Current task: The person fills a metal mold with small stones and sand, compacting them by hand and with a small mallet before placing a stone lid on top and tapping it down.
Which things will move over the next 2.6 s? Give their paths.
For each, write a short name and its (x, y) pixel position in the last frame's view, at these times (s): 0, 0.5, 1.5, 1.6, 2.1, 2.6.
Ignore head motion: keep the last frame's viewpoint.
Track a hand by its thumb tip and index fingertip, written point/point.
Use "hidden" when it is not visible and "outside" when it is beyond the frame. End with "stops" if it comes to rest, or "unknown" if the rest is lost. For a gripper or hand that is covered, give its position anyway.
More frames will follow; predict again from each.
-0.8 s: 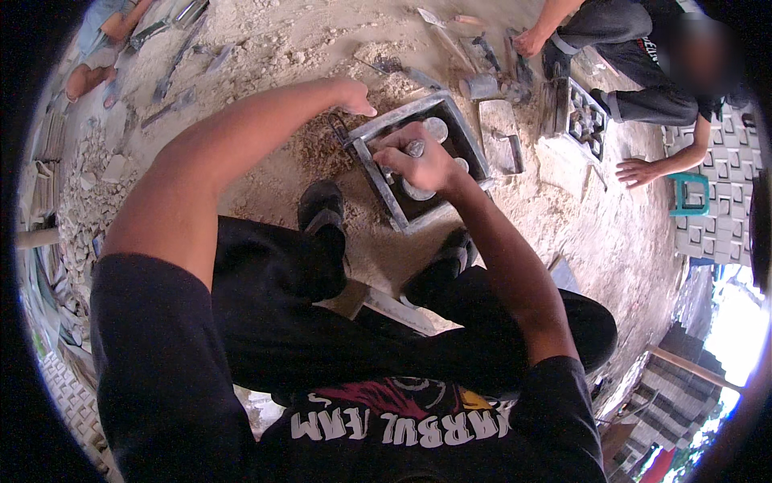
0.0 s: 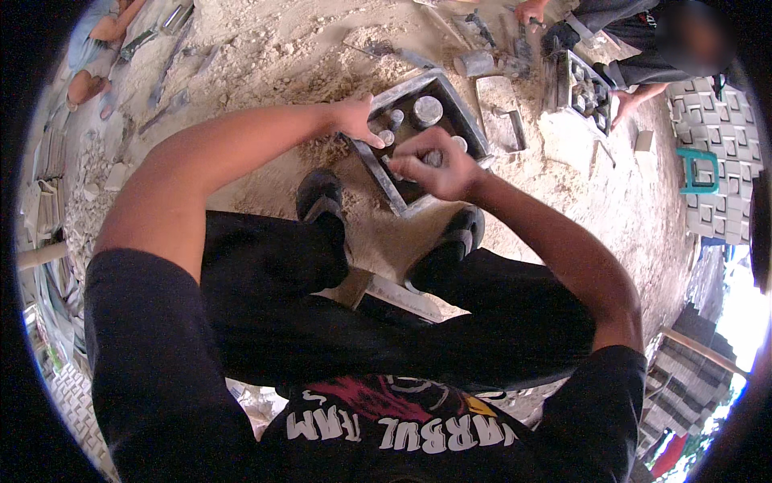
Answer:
metal tamping rod: (426, 162) (429, 195) (466, 170) (472, 168) (481, 156) (457, 145)
left hand: (379, 148)/(367, 93) (376, 150)/(362, 104) (396, 134)/(412, 95) (402, 150)/(435, 125) (386, 177)/(417, 155) (384, 118)/(391, 110)
right hand: (398, 171)/(414, 179) (417, 217)/(440, 213) (480, 157)/(504, 171) (491, 148)/(513, 165) (521, 102)/(520, 147) (468, 75)/(461, 114)

